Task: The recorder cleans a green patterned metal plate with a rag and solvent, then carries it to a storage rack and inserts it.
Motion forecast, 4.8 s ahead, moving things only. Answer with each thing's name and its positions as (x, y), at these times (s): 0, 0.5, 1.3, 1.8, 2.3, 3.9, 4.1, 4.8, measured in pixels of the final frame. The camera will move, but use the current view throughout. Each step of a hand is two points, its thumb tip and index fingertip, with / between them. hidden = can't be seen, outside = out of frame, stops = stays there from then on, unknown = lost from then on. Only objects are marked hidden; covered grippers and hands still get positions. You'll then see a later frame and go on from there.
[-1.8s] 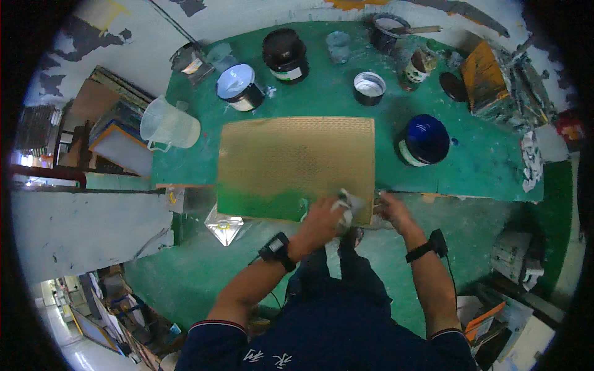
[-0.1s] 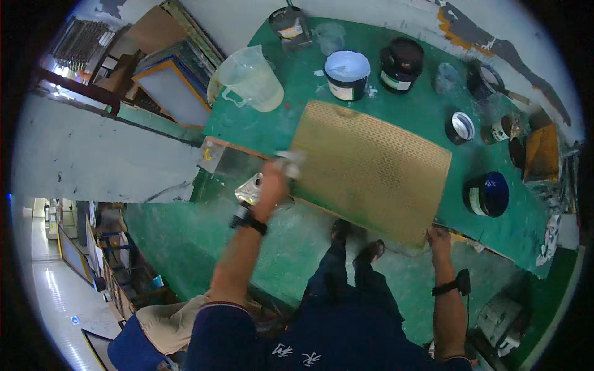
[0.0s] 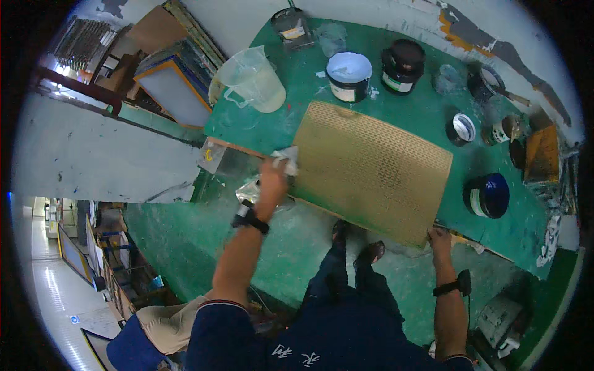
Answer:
stained white rag: (286, 161) (345, 191) (379, 220) (330, 193) (262, 164) (312, 111) (396, 135) (423, 207)
left hand: (284, 172)/(286, 164) (329, 197)/(335, 185) (380, 232)/(388, 221) (333, 208)/(337, 197) (267, 174)/(260, 158) (323, 118)/(322, 107) (389, 142)/(392, 129) (417, 223)/(428, 214)

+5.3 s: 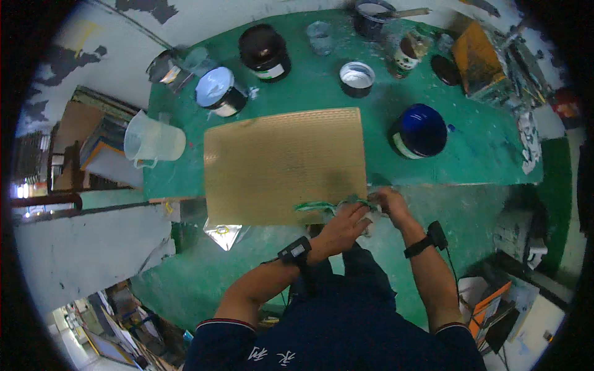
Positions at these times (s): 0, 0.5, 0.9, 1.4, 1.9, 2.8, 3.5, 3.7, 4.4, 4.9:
gold patterned metal plate: (286, 167) (282, 167) (279, 166) (284, 164) (282, 165) (298, 199) (347, 184) (344, 187) (271, 241) (170, 313)
stained white rag: (357, 211) (349, 222) (319, 187) (334, 180) (191, 225) (153, 226) (219, 192) (161, 163) (166, 182) hidden
left hand: (355, 226)/(363, 214) (335, 235)/(343, 218) (322, 203)/(327, 188) (330, 186)/(331, 175) (194, 225)/(193, 219) (170, 219)/(166, 204) (237, 187)/(227, 174) (192, 162)/(175, 150) (190, 250)/(209, 236) (171, 342)/(172, 332)
right hand: (379, 190)/(372, 197) (369, 189)/(371, 196) (363, 197)/(365, 201) (370, 197)/(372, 202) (377, 202)/(375, 193) (458, 163)/(453, 168) (474, 151)/(475, 167) (478, 167)/(477, 186) (448, 172)/(441, 168) (144, 242)/(147, 232)

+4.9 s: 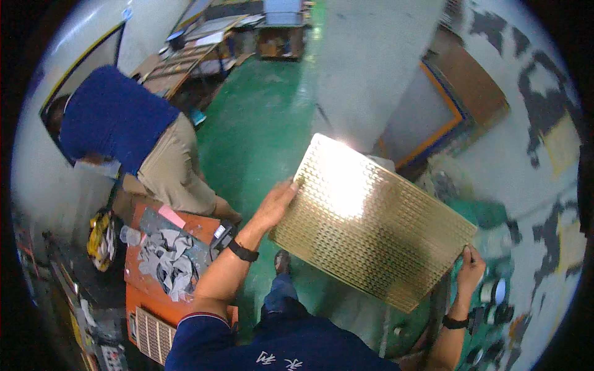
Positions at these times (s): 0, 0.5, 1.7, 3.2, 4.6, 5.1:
gold patterned metal plate: (368, 222) (274, 105) (284, 13) outside outside outside
left hand: (295, 183)/(298, 178) (206, 114)/(214, 116) (252, 8)/(253, 5) outside outside outside
right hand: (467, 249)/(467, 247) (357, 100)/(360, 90) (320, 32)/(319, 34) (369, 2)/(369, 3) outside outside

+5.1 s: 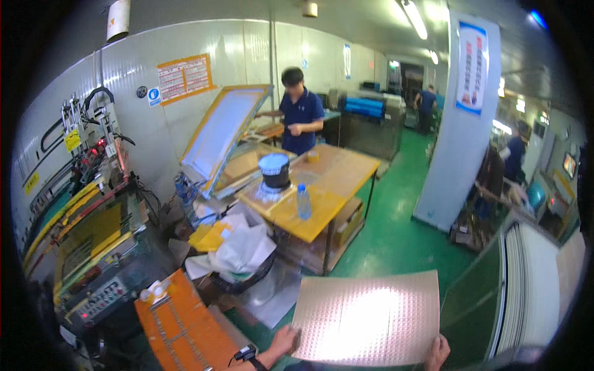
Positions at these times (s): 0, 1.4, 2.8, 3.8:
gold patterned metal plate: (368, 321) (481, 189) (538, 189) (549, 165)
left hand: (296, 329)/(295, 332) (458, 186)/(458, 184) (526, 174)/(526, 175) (538, 163)/(539, 164)
right hand: (436, 339)/(436, 336) (502, 185)/(503, 185) (549, 220)/(549, 223) (556, 234)/(557, 239)

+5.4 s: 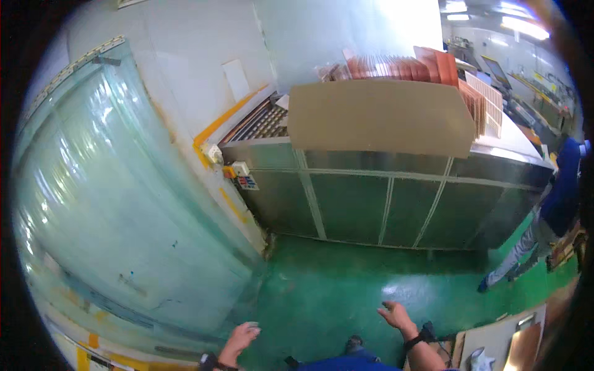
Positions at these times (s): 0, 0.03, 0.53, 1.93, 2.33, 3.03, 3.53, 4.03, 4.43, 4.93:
left hand: (250, 334)/(249, 328) (265, 328)/(263, 323) (317, 292)/(314, 291) (521, 169)/(522, 161) (533, 166)/(531, 159) (521, 153)/(520, 155) (524, 152)/(522, 152) stops
right hand: (375, 312)/(380, 304) (383, 306)/(387, 299) (441, 270)/(447, 269) (523, 177)/(524, 168) (545, 173)/(545, 165) (546, 172)/(544, 162) stops

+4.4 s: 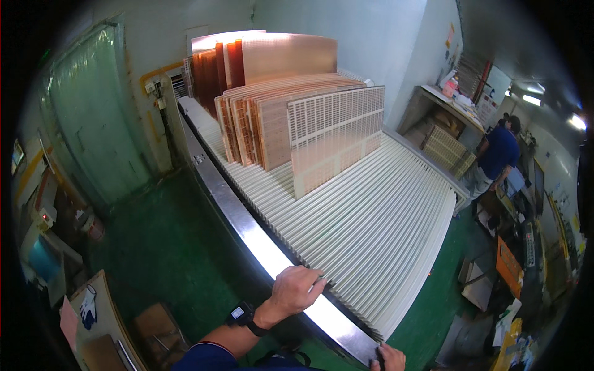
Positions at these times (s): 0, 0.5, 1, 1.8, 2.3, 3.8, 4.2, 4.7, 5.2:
left hand: (324, 282)/(320, 276) (328, 286)/(323, 280) (318, 276)/(312, 275) (162, 254)/(163, 245) (138, 212)/(138, 208) (163, 93)/(166, 97) stops
right hand: (376, 359)/(382, 348) (380, 360)/(385, 349) (374, 358)/(378, 348) (217, 267)/(215, 251) (167, 175)/(171, 166) (175, 148)/(177, 154) (166, 142)/(167, 148) (145, 117)/(145, 124) (157, 51)/(161, 50)

